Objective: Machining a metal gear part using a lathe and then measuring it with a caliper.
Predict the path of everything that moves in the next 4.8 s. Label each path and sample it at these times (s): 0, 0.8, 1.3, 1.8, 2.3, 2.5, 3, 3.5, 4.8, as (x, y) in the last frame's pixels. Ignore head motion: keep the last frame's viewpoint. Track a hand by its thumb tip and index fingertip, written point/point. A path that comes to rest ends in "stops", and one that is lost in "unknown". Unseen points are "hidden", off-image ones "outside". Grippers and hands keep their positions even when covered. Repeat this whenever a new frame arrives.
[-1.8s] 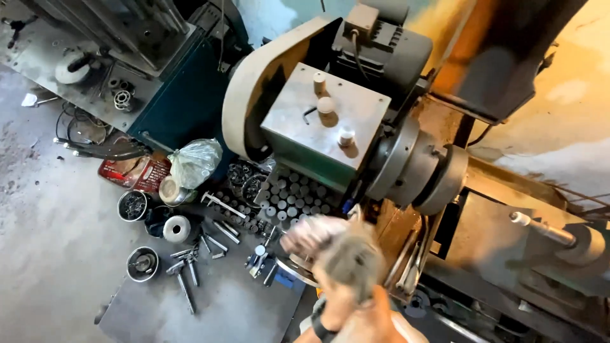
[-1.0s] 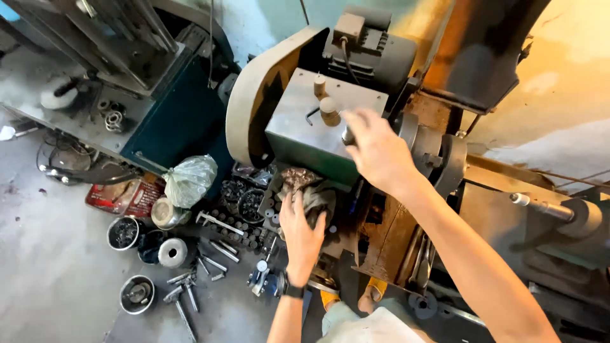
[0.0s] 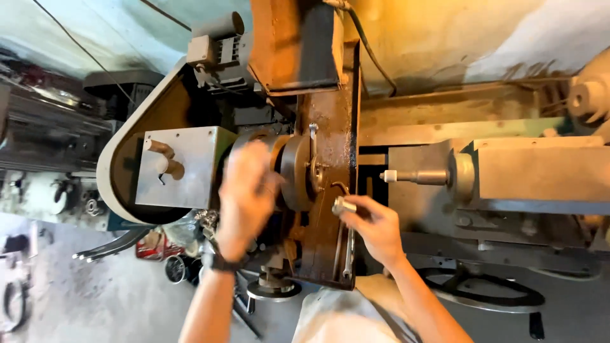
shiny cylindrical pin with toothed ring: (344, 207) (329, 172) (326, 171) (323, 171) (325, 178) (326, 177) (340, 171) hidden hidden
long bent metal bar: (347, 224) (347, 224) (347, 224) (347, 224) (347, 224) (347, 224) (347, 224) (347, 224) (312, 244)
round lathe chuck: (283, 171) (282, 169) (281, 169) (280, 166) (282, 164) (281, 164) (276, 171) (279, 171) (266, 180)
left hand: (281, 181)/(271, 154) (249, 150)/(249, 135) (249, 150)/(252, 136) (248, 156)/(249, 139) (249, 154)/(251, 137) (249, 155)/(251, 138) (252, 158)/(236, 139) (256, 157)/(239, 137) (346, 173)/(354, 161)
right hand: (345, 219)/(344, 203) (329, 179)/(333, 162) (325, 179)/(327, 163) (348, 133)/(335, 129) (336, 121)/(302, 138) (337, 121)/(304, 139) (353, 219)/(362, 204) (343, 285)/(363, 266) (321, 256)/(312, 243)

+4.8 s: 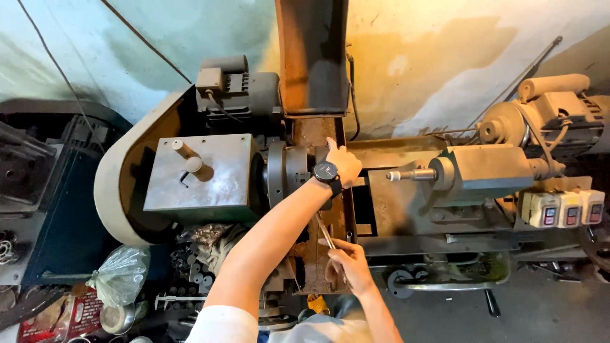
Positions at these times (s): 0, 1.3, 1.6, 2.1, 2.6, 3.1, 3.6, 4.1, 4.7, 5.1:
shiny cylindrical pin with toothed ring: hidden hidden hidden (365, 151) (205, 182) (212, 180) stops
steel combination wrench: (349, 253) (349, 253) (349, 253) (349, 253) (346, 263) (345, 252) (340, 244) (347, 245) (341, 202) (337, 200)
long bent metal bar: (327, 236) (312, 237) (333, 250) (349, 222) stops
left hand: (343, 181)/(347, 172) (353, 182)/(345, 170) (349, 183)/(342, 173) (367, 160)/(361, 151) (216, 184)/(203, 176) (280, 229)/(276, 220) (312, 274)/(312, 264) (304, 252)/(303, 242) (277, 150)/(257, 140) (276, 148)/(261, 144)
right hand: (330, 253)/(318, 244) (310, 243)/(302, 235) (352, 278)/(332, 279) (354, 252)/(357, 245) (341, 251)/(345, 247) (348, 271)/(350, 277) (335, 263)/(341, 265) (345, 255)/(343, 261) (338, 214)/(334, 206) (333, 214)/(333, 196)

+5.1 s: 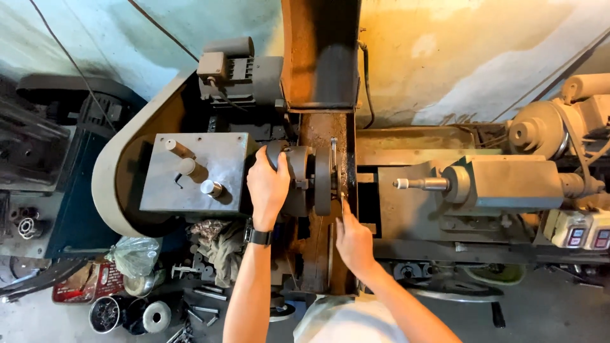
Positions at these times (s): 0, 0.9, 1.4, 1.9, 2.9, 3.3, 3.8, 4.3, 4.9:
steel connecting rod: (335, 167) (338, 171) (340, 171) (341, 171) (341, 171) (340, 172) (338, 173) (341, 237) (232, 334)
steel combination wrench: (344, 208) (346, 205) hidden hidden (345, 254) stops
left hand: (282, 152)/(267, 145) (336, 179)/(332, 165) (338, 178)/(334, 168) (339, 175)/(335, 166) (338, 176)/(334, 167) (338, 178)/(334, 168) (338, 179)/(333, 170) (346, 251)/(338, 234) (245, 325)/(253, 316)
right hand: (340, 218)/(341, 200) (344, 220)/(342, 193) (346, 215)/(352, 188) (346, 203)/(347, 167) (340, 191)/(337, 194) (341, 168)/(340, 167) (348, 191)/(347, 184) (376, 202)/(347, 207) (233, 255)/(229, 244)

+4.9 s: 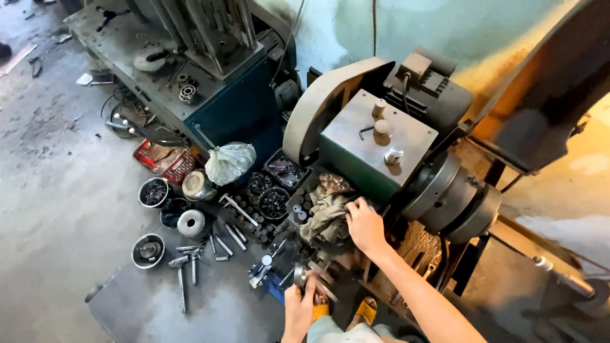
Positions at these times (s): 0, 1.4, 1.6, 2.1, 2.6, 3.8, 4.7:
grey-brown cloth rag: (329, 216) outside outside outside outside outside outside
steel connecting rod: (301, 276) outside outside outside outside outside outside
left hand: (315, 278)/(323, 277) outside outside outside outside outside outside
right hand: (343, 217)/(347, 206) outside outside outside outside outside outside

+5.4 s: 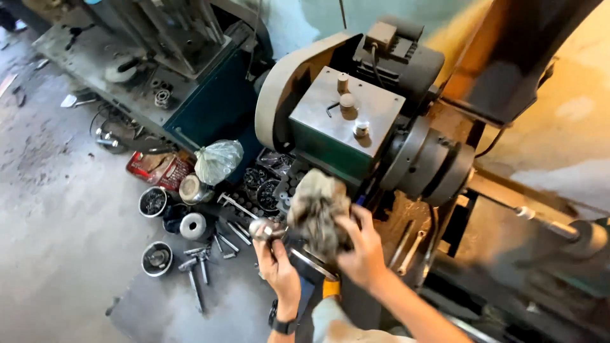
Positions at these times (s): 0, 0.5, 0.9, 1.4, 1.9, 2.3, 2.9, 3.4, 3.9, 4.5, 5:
grey-brown cloth rag: (319, 212) (323, 189) stops
shiny cylindrical pin with toothed ring: (361, 131) (361, 131) (403, 186) (457, 257) (488, 266) (488, 266) (514, 275) (513, 274) (525, 279) (544, 292) (530, 283)
steel connecting rod: (266, 231) (293, 191) (310, 222) (420, 239) (503, 259) (490, 258) (507, 265) (499, 268) (509, 271) (524, 286) (521, 277)
left hand: (284, 238)/(284, 227) (300, 202)/(304, 195) (318, 225)/(315, 208) (412, 236)/(420, 220) (500, 262)/(504, 239) (488, 264)/(493, 240) (496, 274)/(503, 252) (493, 279)/(498, 261) (495, 279)/(507, 260) (513, 294)/(513, 297) (508, 284)/(520, 266)
right hand: (328, 244)/(337, 217) (347, 180)/(345, 163) (362, 145)/(362, 140) (459, 268)/(462, 246) (487, 278)/(499, 261) (488, 275)/(498, 260) (562, 264)/(529, 252) (554, 258)/(513, 262) (581, 267)/(532, 268) outside/(551, 289) (563, 262)/(538, 270)

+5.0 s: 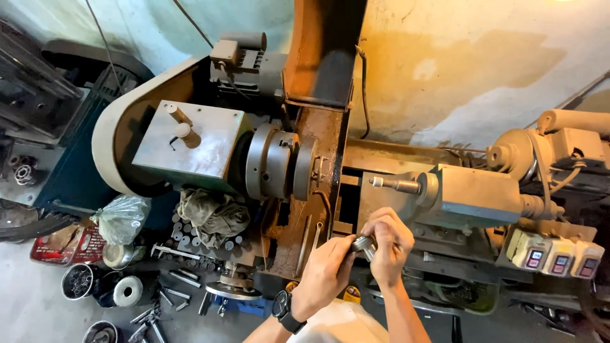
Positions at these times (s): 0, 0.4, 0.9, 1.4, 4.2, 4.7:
shiny cylindrical pin with toothed ring: (367, 248) (367, 249) (351, 249) (361, 253) hidden hidden
steel connecting rod: (358, 245) (360, 246) (344, 252) (354, 256) hidden hidden
curved green and rusty splash guard: (324, 52) (324, 52) (324, 52) (324, 52) (309, 4) (277, 75)
left hand: (353, 255)/(354, 236) (353, 260)/(355, 242) (336, 260)/(338, 250) (346, 266)/(348, 254) unknown
right hand: (378, 222)/(369, 234) (389, 227)/(373, 241) (349, 269)/(344, 233) (359, 274)/(355, 237) outside (293, 92)/(295, 81)

